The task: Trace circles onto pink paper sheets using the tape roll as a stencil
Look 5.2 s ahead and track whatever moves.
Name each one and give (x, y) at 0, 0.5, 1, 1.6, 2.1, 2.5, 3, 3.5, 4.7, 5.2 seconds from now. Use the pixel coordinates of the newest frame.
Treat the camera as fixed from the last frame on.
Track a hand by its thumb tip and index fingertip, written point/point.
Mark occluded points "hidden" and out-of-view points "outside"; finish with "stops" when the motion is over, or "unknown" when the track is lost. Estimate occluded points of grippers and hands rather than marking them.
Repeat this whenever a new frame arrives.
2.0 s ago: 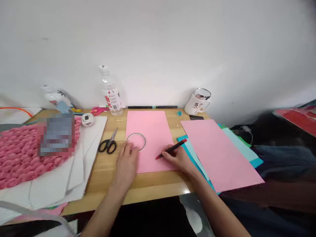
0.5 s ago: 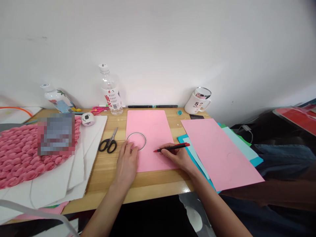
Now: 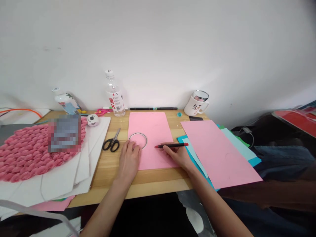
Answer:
white tape roll: (138, 141) (138, 141) (137, 141) (136, 141) (134, 141) (133, 140) (135, 141) (136, 141) (139, 121) (138, 119)
red and black marker pen: (172, 145) (171, 146) (178, 144) (168, 153) (176, 145) (181, 149) (254, 160) (243, 157) (166, 150) (159, 131)
pink paper sheet: (150, 138) (150, 138) (150, 138) (149, 138) (152, 140) (154, 139) (210, 142) (212, 151) (212, 147) (212, 147)
left hand: (139, 149)/(141, 148) (140, 149)/(141, 148) (139, 149)/(140, 148) (137, 149)/(139, 148) (135, 149)/(137, 147) (135, 149)/(137, 146) (137, 149)/(138, 149) (136, 149)/(138, 149) (136, 123)/(139, 124) (135, 130)/(140, 126)
right hand: (163, 146)/(160, 145) (163, 147)/(160, 147) (171, 144)/(167, 140) (174, 152)/(167, 147) (174, 144)/(174, 140) (178, 140)/(177, 145) (239, 151)/(239, 149) (238, 152)/(239, 152) (169, 152)/(161, 142) (156, 131)/(153, 128)

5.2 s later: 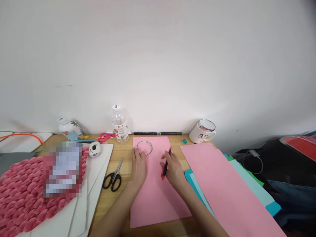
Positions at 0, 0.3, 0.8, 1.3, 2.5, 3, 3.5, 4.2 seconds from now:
white tape roll: (145, 147) (144, 147) (145, 157) (146, 158) (146, 158) (145, 147) stops
red and black marker pen: (166, 163) (153, 146) (154, 148) (162, 156) (166, 151) (153, 154) (151, 153) (160, 151)
stack of pink paper sheets: (156, 175) (156, 175) (158, 188) (158, 195) (155, 177) stops
left hand: (141, 159)/(146, 155) (141, 157)/(143, 149) (137, 165)/(141, 153) (143, 172)/(141, 162) (139, 161)/(140, 153) (140, 162)/(141, 153) (139, 162)/(141, 153) (141, 156)/(144, 146)
right hand: (163, 163)/(160, 159) (146, 149)/(148, 144) (147, 153)/(150, 148) (155, 167)/(156, 154) (159, 150)/(164, 149) (146, 155)/(148, 152) (146, 153)/(147, 150) (156, 145)/(155, 143)

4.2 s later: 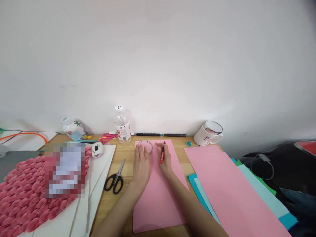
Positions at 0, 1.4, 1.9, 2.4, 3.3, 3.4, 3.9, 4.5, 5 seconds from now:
red and black marker pen: (162, 153) (158, 135) (163, 140) (170, 153) (157, 165) (155, 167) (145, 167) (154, 167) (165, 161)
left hand: (143, 158)/(147, 148) (146, 151)/(151, 148) (148, 150)/(150, 151) (149, 149)/(150, 147) stops
right hand: (159, 147)/(157, 144) (155, 136)/(157, 135) (159, 140)/(162, 139) (163, 150)/(163, 151) (153, 161)/(152, 159) (151, 163)/(150, 161) (144, 168)/(136, 161) (152, 167)/(146, 161) (160, 159)/(157, 156)

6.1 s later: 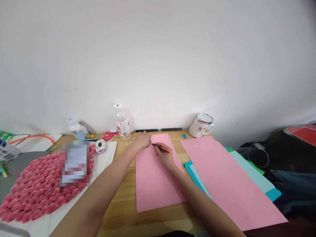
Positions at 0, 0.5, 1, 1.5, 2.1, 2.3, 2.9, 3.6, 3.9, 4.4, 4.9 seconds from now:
red and black marker pen: (160, 148) (156, 158) (151, 159) (146, 159) (159, 142) (159, 143) (141, 158) (140, 157) (164, 138) (135, 128) (133, 133)
right hand: (156, 147)/(154, 146) (152, 156)/(149, 154) unknown

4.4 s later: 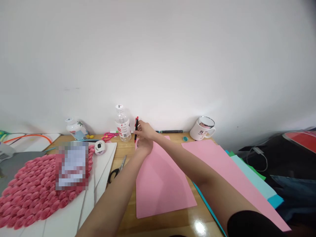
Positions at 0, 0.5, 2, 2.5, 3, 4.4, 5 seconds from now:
red and black marker pen: (136, 130) (134, 135) (127, 142) (126, 140) (138, 129) (147, 128) (161, 133)
right hand: (134, 133)/(136, 128) (132, 138)/(134, 133) (129, 147)/(128, 144) (128, 145)/(125, 141) (135, 133)/(137, 128) (145, 130)/(147, 126) (157, 133)/(162, 132)

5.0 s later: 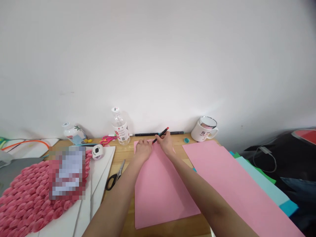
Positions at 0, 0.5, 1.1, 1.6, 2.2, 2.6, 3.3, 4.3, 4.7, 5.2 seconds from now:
white tape roll: (144, 147) (144, 147) (141, 149) (148, 143) (161, 150) stops
red and black marker pen: (160, 135) (175, 152) (171, 165) (174, 166) (174, 167) (174, 167) (175, 166) (171, 135) (170, 135) (178, 140)
left hand: (148, 147)/(150, 144) (148, 146)/(148, 148) (143, 154)/(146, 153) (146, 151)/(149, 151) (156, 162)/(162, 158) (155, 160)/(161, 159) (160, 155)/(167, 152) stops
right hand: (157, 135)/(161, 134) (171, 149)/(175, 148) (169, 162)/(173, 160) (171, 163)/(174, 162) (172, 163)/(174, 161) (171, 163)/(173, 162) (173, 162)/(175, 161) (168, 132)/(173, 134) (166, 133)/(171, 134) (175, 138)/(181, 139)

